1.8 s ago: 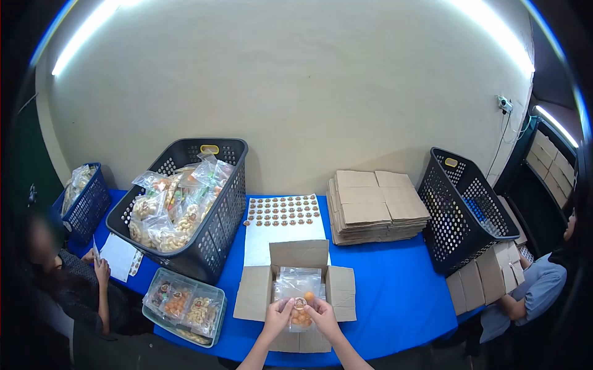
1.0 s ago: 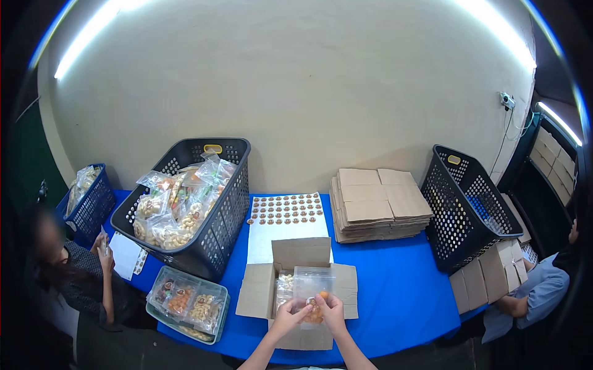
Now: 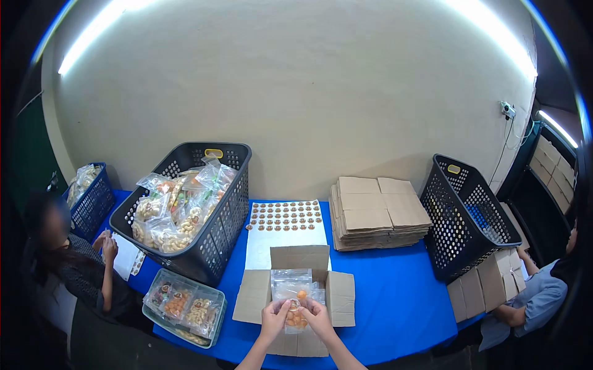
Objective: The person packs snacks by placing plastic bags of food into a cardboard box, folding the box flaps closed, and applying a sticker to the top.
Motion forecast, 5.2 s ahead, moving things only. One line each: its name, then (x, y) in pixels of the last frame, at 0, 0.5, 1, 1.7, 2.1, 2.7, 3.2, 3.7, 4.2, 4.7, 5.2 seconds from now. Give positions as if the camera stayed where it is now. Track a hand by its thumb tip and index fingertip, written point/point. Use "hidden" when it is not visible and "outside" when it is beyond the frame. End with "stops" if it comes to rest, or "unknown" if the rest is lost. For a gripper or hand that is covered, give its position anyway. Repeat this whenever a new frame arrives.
clear bag of orange snacks: (295, 306) (301, 303) (303, 309) (302, 315) (293, 311) (281, 314) (276, 318) (262, 307) (263, 308) (293, 304) (291, 317)
left hand: (288, 302)/(290, 302) (297, 311)/(297, 305) (299, 313)/(300, 310) (297, 317)/(297, 315) (283, 298)/(285, 302) (279, 302)/(276, 304) (275, 300)/(274, 300) (250, 284)/(250, 287) (248, 282)/(253, 287) (287, 312)/(288, 300) (285, 311)/(286, 307)
right hand: (299, 307)/(299, 305) (303, 306)/(303, 301) (305, 307)/(306, 306) (316, 300)/(315, 298) (303, 309)/(305, 306) (281, 310)/(284, 310) (277, 309)/(279, 312) (272, 314)/(280, 318) (287, 318)/(292, 318) (290, 311)/(293, 308) (290, 311)/(300, 299)

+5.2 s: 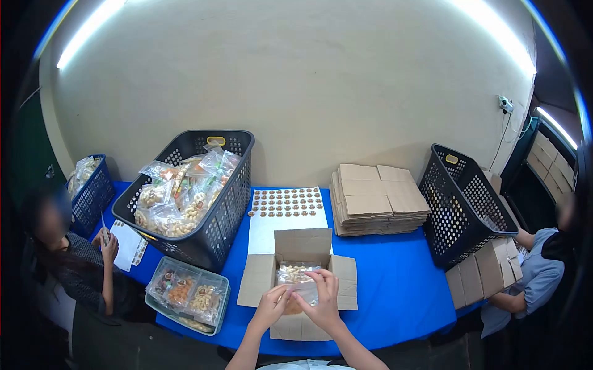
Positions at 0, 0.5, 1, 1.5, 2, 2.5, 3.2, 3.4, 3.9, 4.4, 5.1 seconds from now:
clear bag of orange snacks: (298, 297) (280, 309) (270, 300) (269, 305) (286, 296) (292, 284) (300, 279) (292, 287) (294, 279) (295, 282) (292, 284)
left hand: (292, 291)/(292, 289) (284, 292)/(285, 294) (266, 280)/(266, 291) (264, 282)/(264, 290) (276, 286)/(277, 285) (281, 291)/(285, 293) (296, 307)/(296, 311) (287, 313)/(287, 313) (292, 292)/(289, 280) (293, 300)/(291, 286) (144, 294)/(146, 283)
right hand: (297, 290)/(307, 278) (288, 297)/(293, 295) (286, 302)/(291, 302) (290, 300)/(292, 304) (295, 300)/(291, 299) (297, 306)/(298, 316) (293, 295)/(300, 274) (282, 306)/(287, 278) (296, 290)/(301, 275) (301, 284)/(303, 282) (308, 280)/(316, 280)

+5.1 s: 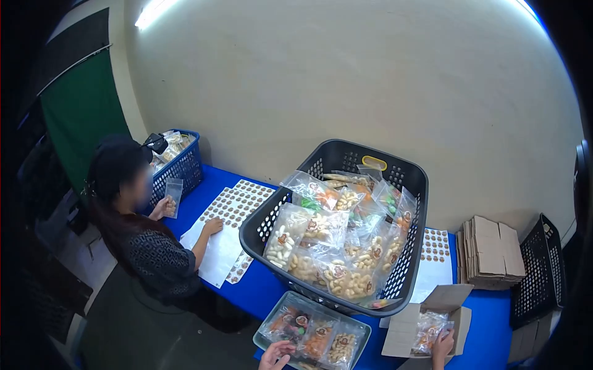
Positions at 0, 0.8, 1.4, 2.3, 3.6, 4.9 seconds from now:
clear bag of multicolored candies: (385, 198) (385, 198) (385, 198) (377, 192) (345, 346) (395, 343)
left hand: (289, 359)/(287, 343) (348, 303)/(348, 292) (345, 311)/(338, 300) (343, 317)/(336, 304) (368, 360)/(334, 362) (414, 355)/(412, 352)
right hand: (443, 332)/(447, 332) (462, 300)/(459, 298) (343, 189)/(348, 189) (375, 199)/(385, 195) (411, 351)/(398, 346) (434, 344)/(441, 332)

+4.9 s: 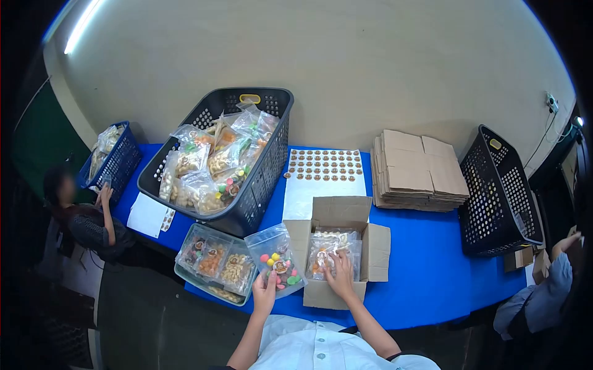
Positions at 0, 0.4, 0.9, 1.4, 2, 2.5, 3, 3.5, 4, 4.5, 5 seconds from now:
clear bag of multicolored candies: (275, 262) (293, 244) (323, 255) (325, 260) (342, 250) (350, 253) (346, 251) stops
left hand: (272, 272)/(277, 269) (288, 253)/(294, 254) (322, 266)/(321, 262) (318, 270)/(321, 268) (330, 249)/(331, 256) (348, 265)/(345, 261) (340, 254)/(340, 249) (336, 253)/(338, 252) (346, 251)/(345, 250) (346, 244)/(347, 244) (341, 245)/(343, 248)
right hand: (328, 268)/(333, 254) (339, 266)/(342, 257) (328, 261)/(326, 259) (333, 260)/(330, 260) (343, 261)/(344, 254) (355, 255)/(356, 251) (348, 254)/(349, 249) (353, 249)/(348, 248) (355, 252)/(350, 247) (352, 248)/(351, 240) (350, 247)/(349, 243)

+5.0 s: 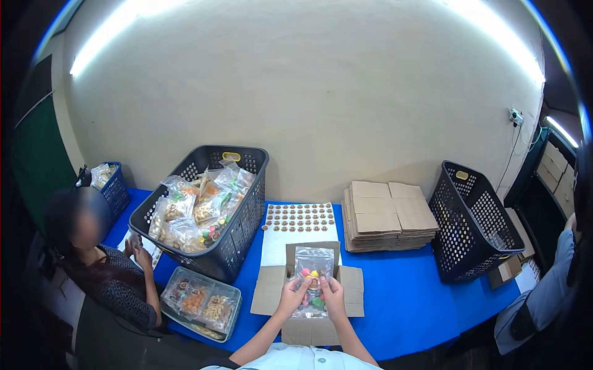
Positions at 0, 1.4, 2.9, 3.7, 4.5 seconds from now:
clear bag of multicolored candies: (312, 282) (323, 283) (318, 283) (320, 283) (324, 287)
left hand: (309, 280)/(312, 283) (323, 293)/(323, 287) (309, 282)/(312, 282) (313, 294)/(314, 287) (321, 288)/(320, 284)
right hand: (317, 281)/(317, 279) (330, 280)/(328, 284) (323, 280)/(320, 281) (318, 292)/(323, 283) (325, 290)/(328, 284)

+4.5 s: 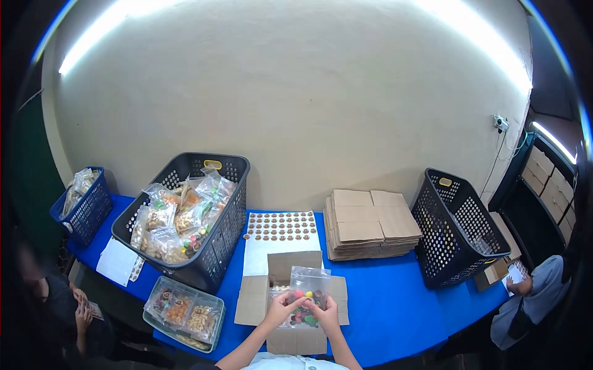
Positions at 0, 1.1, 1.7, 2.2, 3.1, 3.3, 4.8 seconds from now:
clear bag of multicolored candies: (307, 298) (301, 299) (297, 295) (293, 299) (269, 294) (281, 284) (225, 283)
left hand: (304, 299)/(303, 295) (300, 297)/(301, 296) (283, 280)/(289, 282) (287, 287)/(287, 286) (267, 278)/(266, 280) (285, 288)/(277, 274) (213, 262)/(220, 267)
right hand: (308, 301)/(311, 294) (301, 303)/(303, 296) (302, 302)/(310, 290) (293, 292)/(301, 294) (283, 308)/(287, 310) (295, 303)/(296, 307) (287, 308)/(287, 307)

